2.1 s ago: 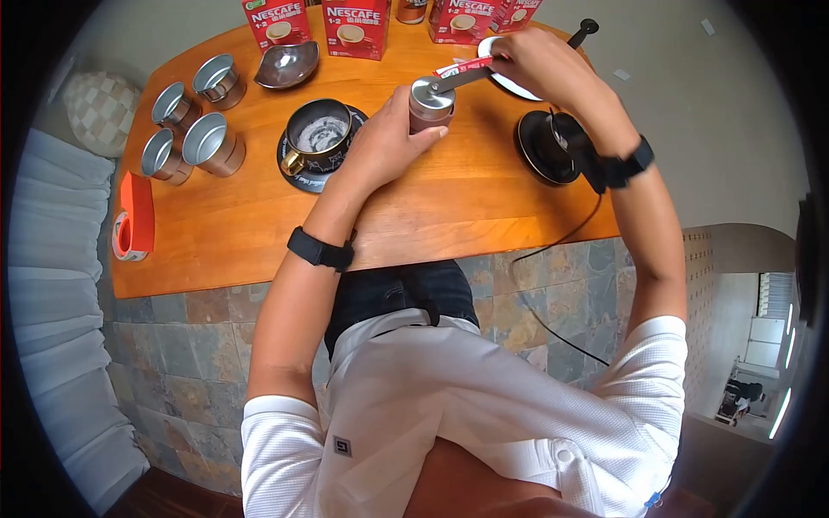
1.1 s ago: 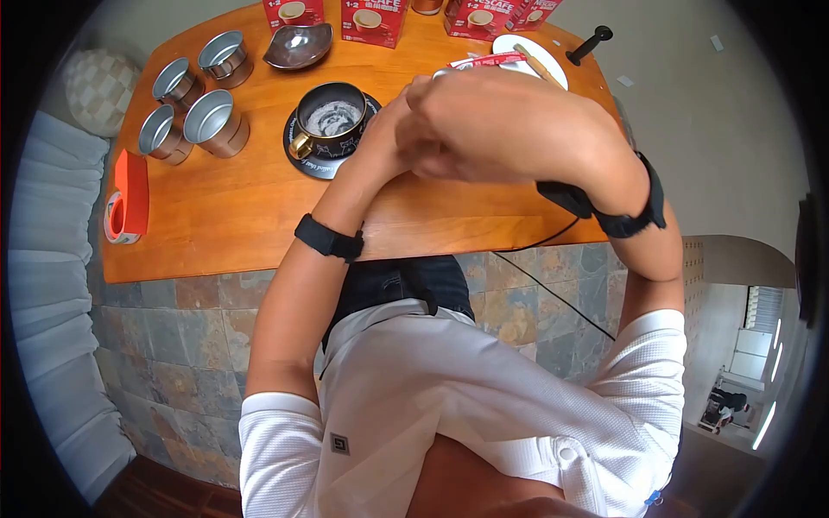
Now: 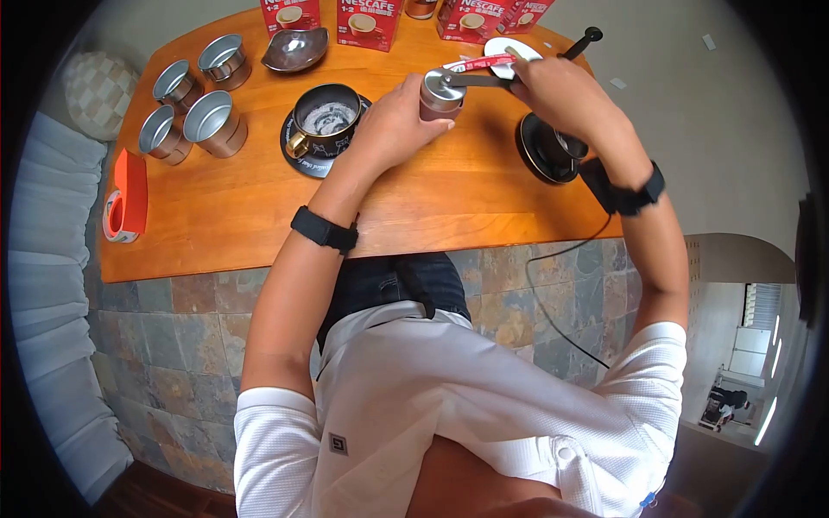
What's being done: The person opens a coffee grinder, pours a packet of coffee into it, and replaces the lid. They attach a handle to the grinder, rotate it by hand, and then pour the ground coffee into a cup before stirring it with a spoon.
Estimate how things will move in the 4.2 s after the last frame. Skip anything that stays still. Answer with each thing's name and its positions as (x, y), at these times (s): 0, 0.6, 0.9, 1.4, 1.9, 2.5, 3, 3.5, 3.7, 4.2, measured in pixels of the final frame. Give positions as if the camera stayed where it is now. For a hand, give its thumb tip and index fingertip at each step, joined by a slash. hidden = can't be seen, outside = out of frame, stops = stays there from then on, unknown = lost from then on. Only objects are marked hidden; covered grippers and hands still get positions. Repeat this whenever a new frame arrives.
metal grinder crank handle: (479, 80) (445, 66) (427, 60) (479, 103) (478, 93) (476, 84) (470, 76) (464, 68) (480, 96) hidden
right hand: (518, 81)/(522, 77) (372, 119)/(351, 115) (397, 32)/(384, 22) (526, 136)/(528, 126) (361, 102)/(350, 94) (522, 82)/(522, 76) (381, 123)/(373, 115) (488, 49)/(490, 43) (530, 111)/(532, 110) (361, 95)/(350, 86)

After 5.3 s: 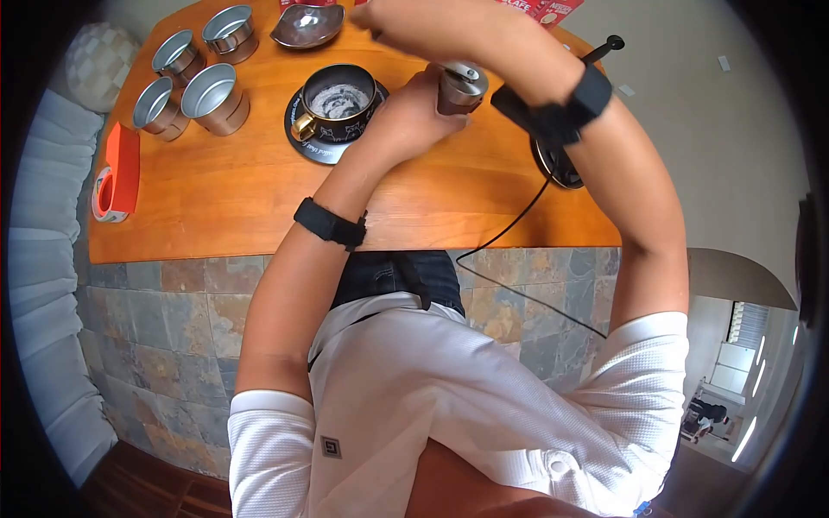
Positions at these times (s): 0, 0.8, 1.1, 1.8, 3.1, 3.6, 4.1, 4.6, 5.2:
metal grinder crank handle: hidden (470, 110) (475, 109) (486, 107) (485, 105) (448, 51) (505, 105) (502, 107) (499, 110)
right hand: (395, 28)/(390, 27) (485, 173)/(487, 161) (375, 61)/(371, 52) (525, 173)/(524, 165) (501, 174)/(493, 162) (446, 18)/(438, 10) (557, 164)/(552, 152) (390, 38)/(386, 33) (542, 170)/(529, 156)

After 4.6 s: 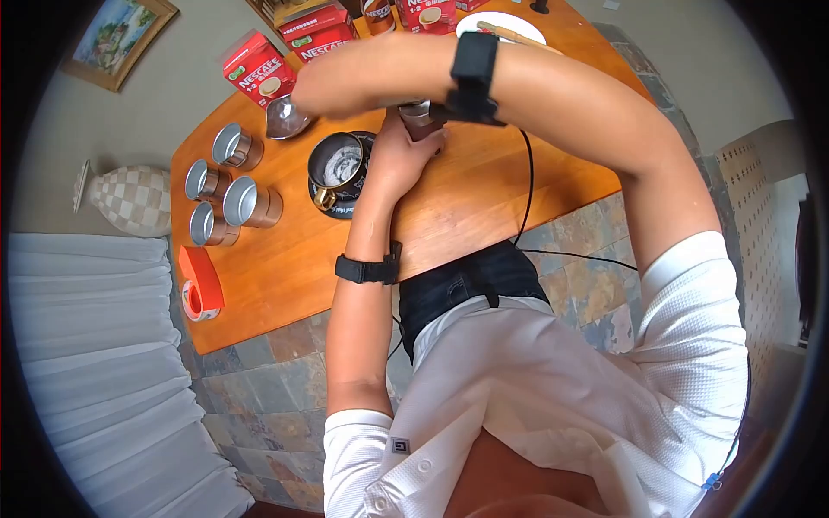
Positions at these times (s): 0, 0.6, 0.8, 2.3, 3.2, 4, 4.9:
metal grinder crank handle: (447, 111) (444, 116) hidden (437, 76) (418, 75) hidden hidden
right hand: (336, 108)/(333, 103) (507, 146)/(492, 139) (414, 184)/(411, 179) (463, 44)/(465, 43) (424, 45)/(426, 36) (342, 97)/(328, 93) (367, 159)/(357, 157)

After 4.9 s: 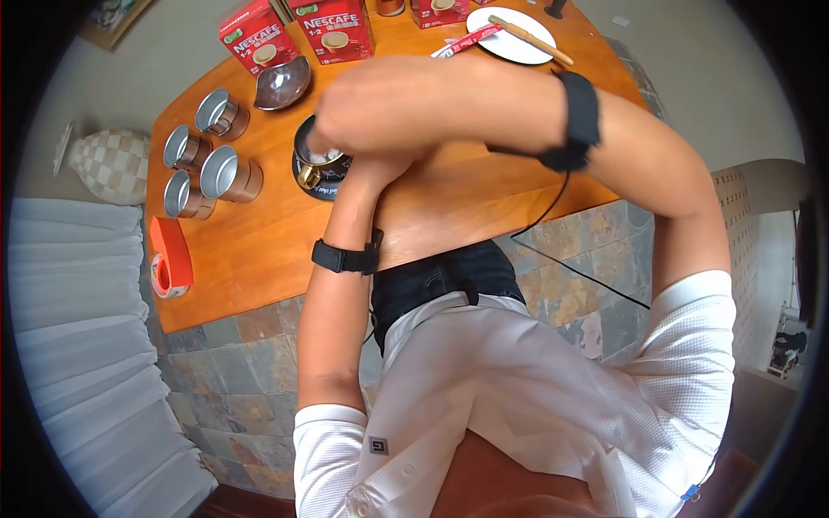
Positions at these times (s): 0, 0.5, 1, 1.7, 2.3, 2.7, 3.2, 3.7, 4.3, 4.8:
metal grinder crank handle: hidden (455, 68) (454, 78) (453, 96) (399, 70) (465, 85) (461, 81) (458, 77) (451, 87) (445, 96)
right hand: (364, 139)/(353, 135) (506, 53)/(497, 52) (376, 150)/(376, 145) (525, 132)/(528, 132) (376, 43)/(369, 43) (516, 87)/(520, 83) (338, 108)/(333, 107) (508, 71)/(511, 67) (346, 62)/(328, 59) (510, 133)/(514, 133)

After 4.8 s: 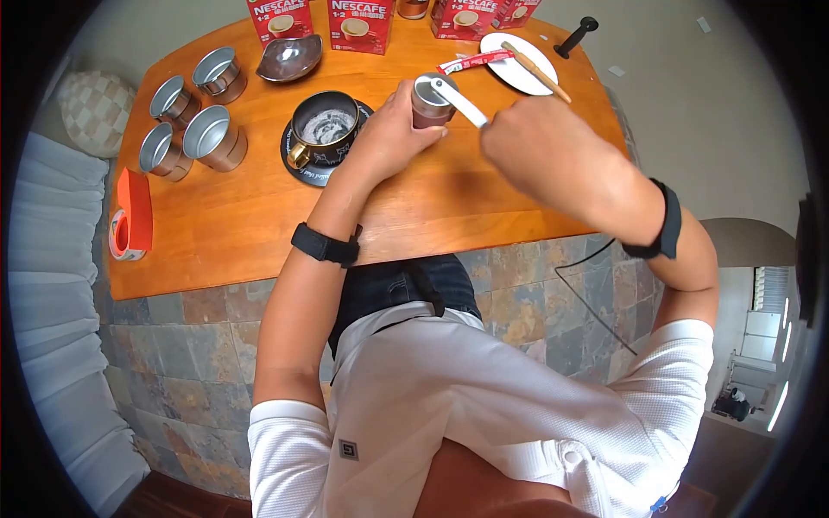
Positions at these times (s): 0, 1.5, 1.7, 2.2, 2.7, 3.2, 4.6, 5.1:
metal grinder crank handle: (462, 105) hidden (440, 67) (440, 121) (428, 69) (464, 122) hidden (443, 123)
right hand: (515, 153)/(518, 153) (379, 44)/(378, 40) (462, 47)/(468, 46) (464, 186)/(464, 180) (431, 46)/(437, 44) (516, 181)/(505, 176) (401, 158)/(401, 149) (483, 191)/(453, 177)

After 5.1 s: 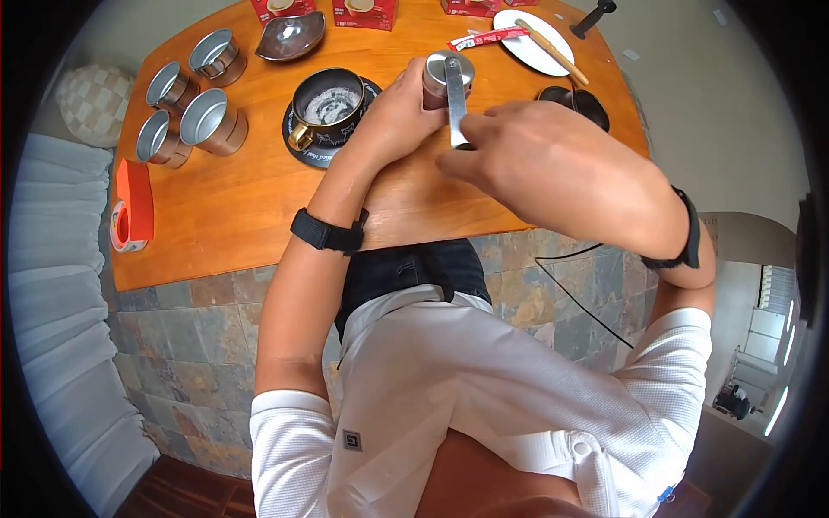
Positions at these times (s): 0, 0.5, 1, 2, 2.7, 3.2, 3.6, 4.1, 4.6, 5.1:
metal grinder crank handle: (456, 101) (468, 70) (476, 50) hidden (485, 82) (482, 76) (480, 71) (483, 69) (486, 67) hidden
cylindrical manual coffee grinder: (446, 82) (445, 88) (446, 82) hidden (439, 81) (440, 81) (441, 80) (441, 81) (441, 82) (437, 62)
right hand: (500, 176)/(467, 161) (364, 38)/(355, 33) (528, 54)/(504, 23) (347, 99)/(314, 65) (524, 157)/(531, 99) (326, 85)/(325, 46) (523, 96)/(516, 56) (318, 96)/(295, 53) (518, 87)/(515, 47) (333, 108)/(305, 83)

